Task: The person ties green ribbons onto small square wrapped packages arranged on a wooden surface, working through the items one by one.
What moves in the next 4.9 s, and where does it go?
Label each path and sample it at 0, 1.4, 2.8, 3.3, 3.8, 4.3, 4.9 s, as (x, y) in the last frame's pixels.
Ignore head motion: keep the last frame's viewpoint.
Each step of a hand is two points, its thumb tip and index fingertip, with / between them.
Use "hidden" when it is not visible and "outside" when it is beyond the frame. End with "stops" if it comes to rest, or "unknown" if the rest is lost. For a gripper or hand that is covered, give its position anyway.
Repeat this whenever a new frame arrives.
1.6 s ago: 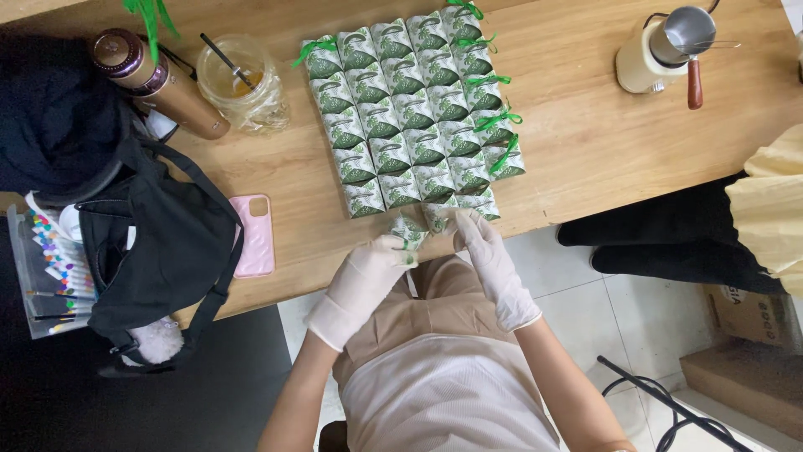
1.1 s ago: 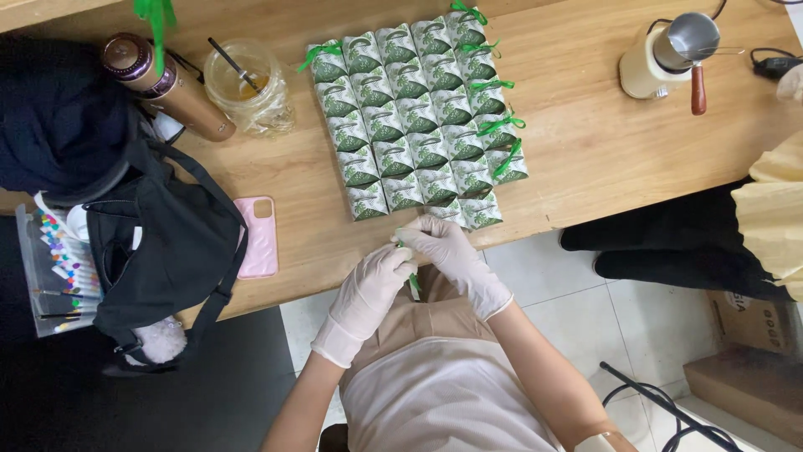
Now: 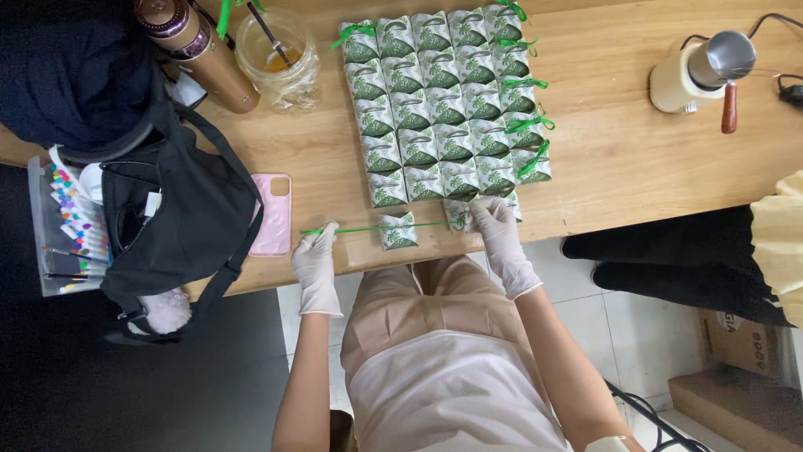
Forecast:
green satin ribbon: (395, 226) (391, 235) (391, 234) (396, 242) (401, 231) (400, 231) (410, 242)
left hand: (331, 227)/(331, 229) (370, 238)/(378, 241) (394, 229)/(388, 226) (393, 230)/(396, 221) (407, 241)/(405, 231) (404, 241)/(404, 234) (402, 247)/(406, 241)
right hand: (475, 205)/(475, 208) (419, 234)/(418, 234) (417, 227)/(409, 212) (415, 225)/(410, 220) (408, 233)/(402, 230) (407, 236)/(403, 233) (415, 237)/(409, 229)

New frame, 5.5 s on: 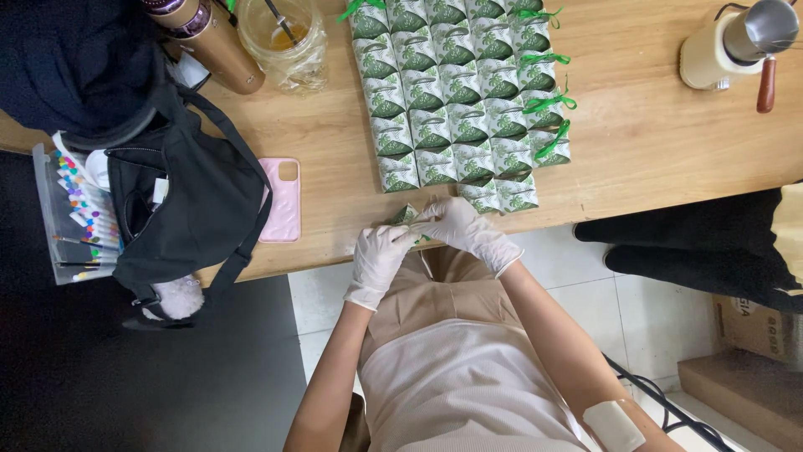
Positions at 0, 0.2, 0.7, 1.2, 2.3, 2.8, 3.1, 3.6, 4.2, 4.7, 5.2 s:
green satin ribbon: (415, 231) (412, 229) (399, 230) (404, 234) (401, 225) (402, 226) (403, 224) (399, 219) (406, 231) (406, 234) (404, 225)
left hand: (409, 243)/(415, 237) (406, 241)/(409, 231) (403, 231)/(403, 226) (398, 229)/(398, 220) (391, 229)/(390, 217) (385, 231)/(382, 216) (390, 225)/(384, 209) (394, 224)/(390, 213) (396, 227)/(393, 216) (398, 232)/(396, 220) (391, 230)/(389, 219)
right hand: (418, 231)/(414, 223) (413, 226)/(414, 221) (412, 225)/(425, 228) (410, 233)/(418, 223) (399, 242)/(402, 218) (399, 240)/(402, 224) (401, 236)/(405, 223) (407, 225)/(409, 223) (404, 217)/(406, 219) (408, 220)/(421, 220) (415, 215)/(426, 219)

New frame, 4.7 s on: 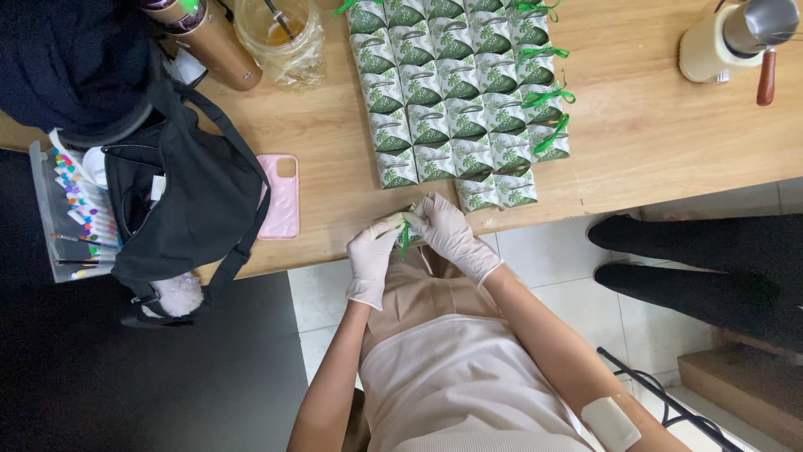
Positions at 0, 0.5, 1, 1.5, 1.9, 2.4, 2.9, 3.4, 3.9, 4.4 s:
left hand: (399, 229)/(396, 218) (391, 228)/(389, 216) (357, 227)/(344, 197) (308, 159)/(320, 127) (286, 140)/(313, 124) (278, 135)/(328, 79) (290, 145)/(368, 73) (421, 206)/(406, 200) (554, 306)/(541, 298) (510, 281)/(495, 283)
right hand: (408, 217)/(421, 217) (415, 212)/(427, 216) (426, 212)/(437, 206) (355, 261)/(365, 251) (346, 289)/(352, 279) (346, 280)/(363, 275) (361, 248)/(352, 230) (535, 156)/(467, 121) (597, 127)/(547, 88) (452, 160)/(447, 147)

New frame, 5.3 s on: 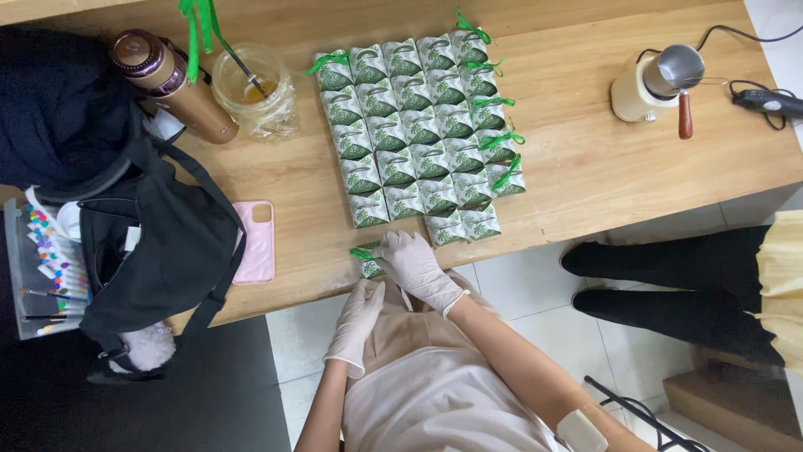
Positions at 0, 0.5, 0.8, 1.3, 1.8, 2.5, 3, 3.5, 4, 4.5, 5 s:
small green and white leaf-print package: (373, 260) (373, 249) (373, 249) (376, 248) (377, 247) (373, 241) stops
green satin ribbon: (365, 255) (365, 244) (365, 245) (375, 246) (383, 245) (368, 236) stops
green satin ribbon: hidden hidden hidden hidden hidden outside (576, 126) (493, 274) (452, 247) (453, 241) (452, 240)
left hand: (383, 287)/(379, 290) (387, 285)/(381, 283) (383, 288)/(377, 286) (359, 256)/(358, 244) (366, 261)/(366, 239) outside outside (441, 238)/(439, 215) (433, 237)/(436, 225) stops
right hand: (380, 264)/(379, 257) (380, 254)/(380, 245) (380, 255)/(377, 230) (364, 21)/outside outside outside unknown

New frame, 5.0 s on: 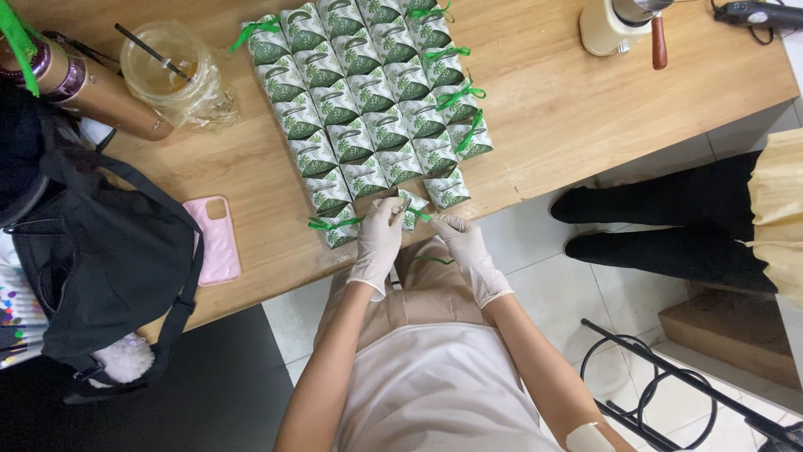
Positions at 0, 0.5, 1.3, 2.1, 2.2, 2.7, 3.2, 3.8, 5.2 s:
left hand: (403, 213)/(400, 201) (402, 223)/(403, 201) (406, 216)/(407, 206) (406, 218)/(407, 203) (406, 217)/(406, 202) (405, 215)/(410, 200) (398, 211)/(391, 208) (366, 189)/(372, 190) (431, 216)/(432, 198)
right hand: (435, 222)/(432, 221) (431, 217)/(429, 219) (428, 221)/(436, 219) (437, 213)/(436, 214) (438, 213)/(437, 217) (428, 222)/(432, 228) (434, 215)/(433, 218) (474, 202)/(458, 198) (434, 213)/(432, 200)

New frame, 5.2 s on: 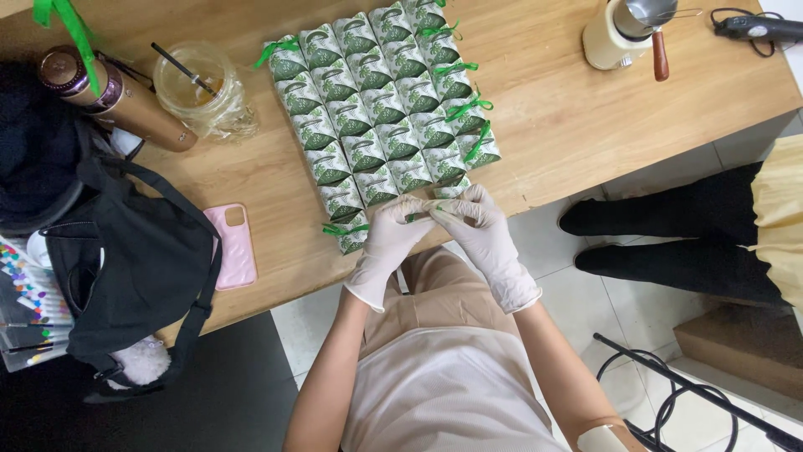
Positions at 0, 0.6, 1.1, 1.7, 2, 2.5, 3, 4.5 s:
small green and white leaf-print package: (418, 217) (419, 214) (421, 211) (420, 213) (414, 208) (421, 232) (401, 225) (411, 228)
green satin ribbon: (420, 215) (432, 216) (422, 198) (425, 236) (424, 239) (419, 235) (403, 222) (412, 231)
left hand: (435, 221)/(436, 203) (429, 224)/(432, 213) (412, 194)/(423, 190) (415, 234)/(419, 221) (415, 245)/(421, 230) (369, 289)/(370, 282) (351, 274)/(349, 263) (404, 236)/(407, 231)
right hand: (438, 217)/(436, 205) (442, 203)/(442, 208) (449, 208)/(452, 216) (443, 195)/(429, 207) (420, 202)/(415, 204) (485, 158)/(482, 165) (489, 160)/(484, 166) (430, 217)/(425, 217)

